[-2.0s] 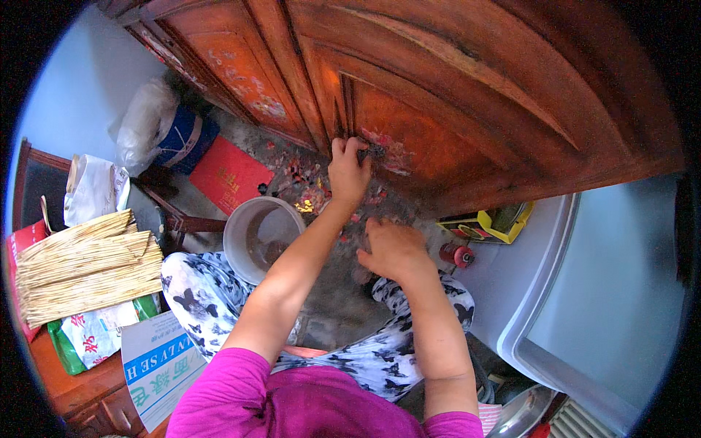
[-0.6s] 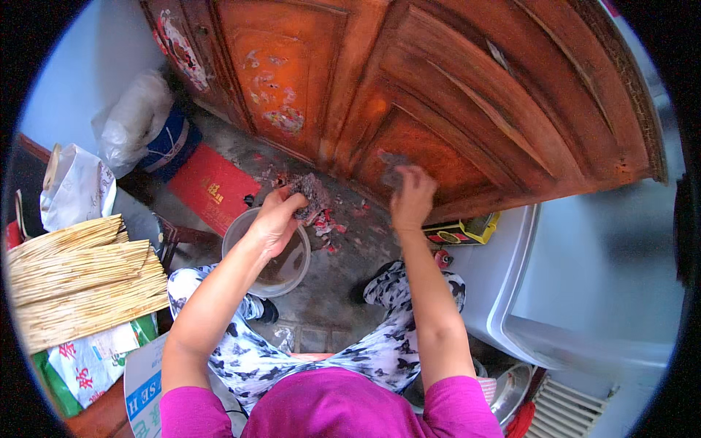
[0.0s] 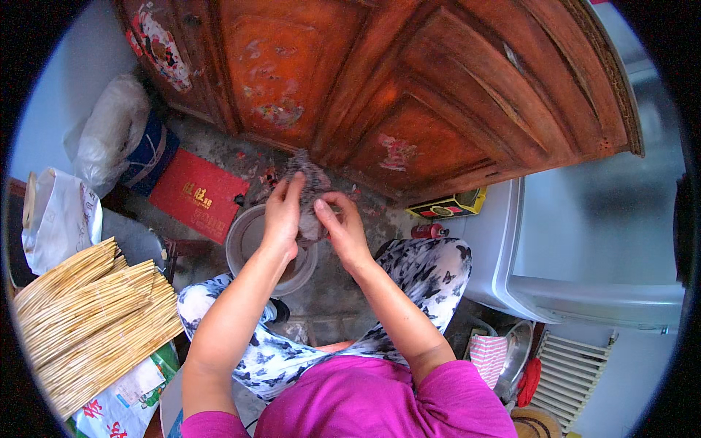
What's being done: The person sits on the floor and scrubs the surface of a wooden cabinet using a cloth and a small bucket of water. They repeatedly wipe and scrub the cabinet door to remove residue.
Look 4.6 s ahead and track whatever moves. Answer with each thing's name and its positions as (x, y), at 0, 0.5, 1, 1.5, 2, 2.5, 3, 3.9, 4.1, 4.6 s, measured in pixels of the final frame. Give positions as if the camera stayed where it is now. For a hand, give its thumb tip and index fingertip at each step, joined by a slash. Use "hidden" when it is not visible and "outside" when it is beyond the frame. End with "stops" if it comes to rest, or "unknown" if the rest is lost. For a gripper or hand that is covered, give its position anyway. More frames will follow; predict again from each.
gray cloth rag: (310, 219) (325, 229) (272, 168) (292, 173) (298, 178) (306, 185) (292, 192) (300, 200) stops
steel wool scrubber: (306, 175) (356, 168) (395, 151) (390, 154) (395, 153) (394, 152) (390, 158) (377, 147) (375, 143) (376, 149)
left hand: (299, 174)/(309, 177) (335, 182)/(316, 174) (223, 153)/(257, 134) (257, 148)/(278, 143) (263, 149)/(282, 152) (274, 154)/(291, 156) (266, 160)/(287, 161) (279, 166)/(298, 167) (276, 165)/(293, 167) (274, 167)/(293, 164)
right hand: (315, 207)/(322, 196) (366, 175)/(362, 172) (392, 148)/(390, 150) (396, 143)/(389, 146) (393, 143)/(384, 145) (399, 144)/(386, 144) (398, 151)/(386, 148) (383, 140)/(370, 141) stops

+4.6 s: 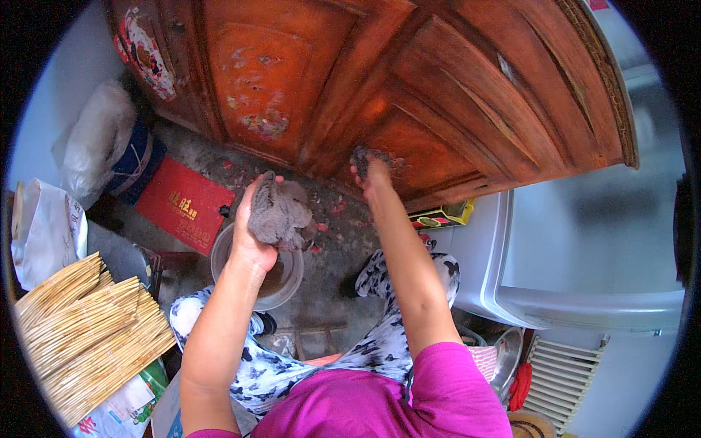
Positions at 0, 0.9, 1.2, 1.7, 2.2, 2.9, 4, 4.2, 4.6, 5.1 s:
gray cloth rag: (280, 214) (279, 217) (285, 216) (283, 216) (282, 216) (284, 218) (308, 242) (303, 246) stops
steel wool scrubber: (363, 160) (370, 159) (366, 165) (374, 161) (373, 170) (372, 171) (322, 190) (316, 196) (311, 196) (317, 194)
left hand: (257, 181)/(276, 178) (256, 182)/(277, 182) (261, 183)/(282, 182) (261, 184)/(283, 183) (261, 183)/(283, 183) (264, 185)/(284, 184) (314, 194)/(317, 200) (311, 201)/(309, 202) (309, 203)/(307, 198) (315, 200)/(313, 198)
right hand: (368, 152)/(357, 152) (377, 151)/(364, 150) (373, 157)/(360, 157) (378, 153)/(367, 155) (382, 162)/(366, 156) (383, 162)/(366, 157) (314, 200)/(315, 189) (336, 198)/(324, 193) (411, 169)/(401, 171) (410, 168)/(402, 170)

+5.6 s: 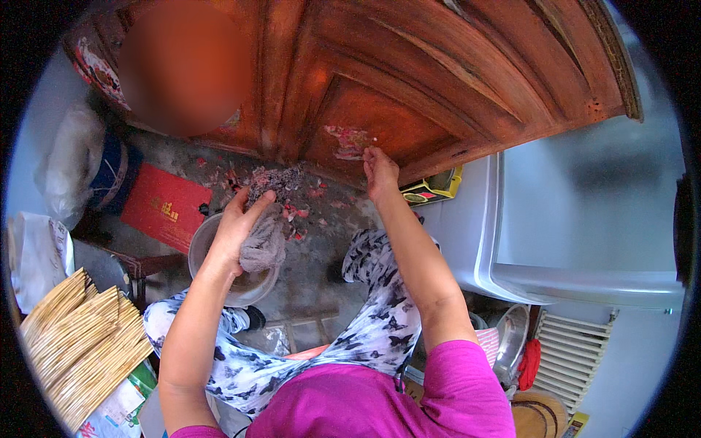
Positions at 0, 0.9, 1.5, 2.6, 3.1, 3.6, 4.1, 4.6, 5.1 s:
right hand: (374, 144)/(369, 146) (373, 139)/(368, 141) (366, 146)/(358, 150) (355, 147)/(349, 155) (365, 147)/(363, 151) (361, 144)/(356, 148) (356, 145)/(352, 147) (344, 153)/(355, 145) (333, 156)/(344, 141)

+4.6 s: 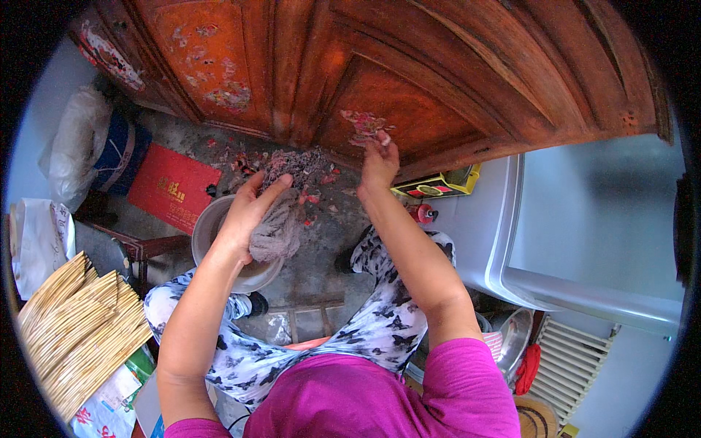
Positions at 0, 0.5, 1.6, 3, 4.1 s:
right hand: (361, 141)/(372, 133) (348, 143)/(361, 128) (372, 132)/(357, 130) (378, 125)/(352, 124) (376, 125)/(357, 124)

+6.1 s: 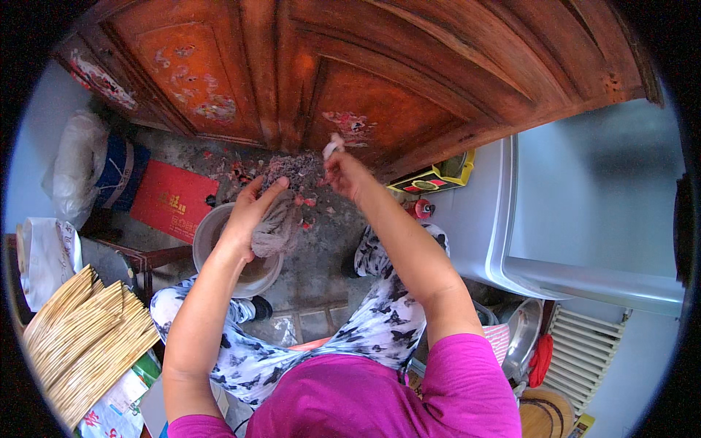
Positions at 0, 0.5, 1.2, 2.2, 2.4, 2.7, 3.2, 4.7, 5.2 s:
steel wool scrubber: (292, 173) (288, 173) (286, 173) (275, 170) (286, 177) (354, 135) (367, 116) (334, 133) (377, 121)
left hand: (280, 176)/(284, 180) (279, 177)/(282, 179) (276, 179)/(280, 180) (270, 179)/(265, 174) (285, 189)/(261, 164) (290, 191)/(271, 168) (277, 184)/(272, 172) (274, 184)/(277, 181) (273, 184)/(277, 182)
right hand: (325, 158)/(325, 164) (358, 122)/(348, 129) (350, 128)/(342, 132) (319, 140)/(313, 142) (288, 174)/(286, 156) (339, 142)/(356, 116) (373, 137)/(363, 113) (342, 143)/(331, 122) (371, 139)/(371, 118)

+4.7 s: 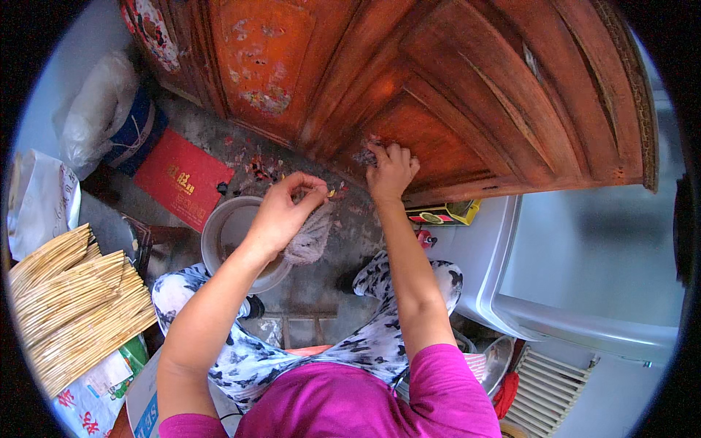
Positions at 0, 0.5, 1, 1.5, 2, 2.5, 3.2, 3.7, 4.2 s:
gray cloth rag: (309, 234) (307, 239) (308, 236) (306, 237) (306, 236) (301, 238) (305, 231) (309, 231) (280, 194)
steel wool scrubber: (371, 154) (414, 154) (392, 162) (381, 172) (382, 181) (388, 176) (391, 172) (381, 179) (335, 199)
left hand: (322, 191)/(322, 188) (322, 191)/(323, 189) (323, 191)/(325, 189) (320, 189)/(322, 188) (319, 189)/(322, 188) (315, 189)/(318, 189) (316, 183)/(319, 183) (316, 184)/(319, 186) (267, 148)/(277, 148)
right hand: (375, 165)/(373, 143) (405, 169)/(411, 150) (397, 175)/(404, 158) (385, 182)/(390, 166) (383, 186)/(390, 177) (384, 166)/(394, 176) (379, 162)/(388, 169) (366, 170)/(377, 177) (317, 206)/(325, 189)

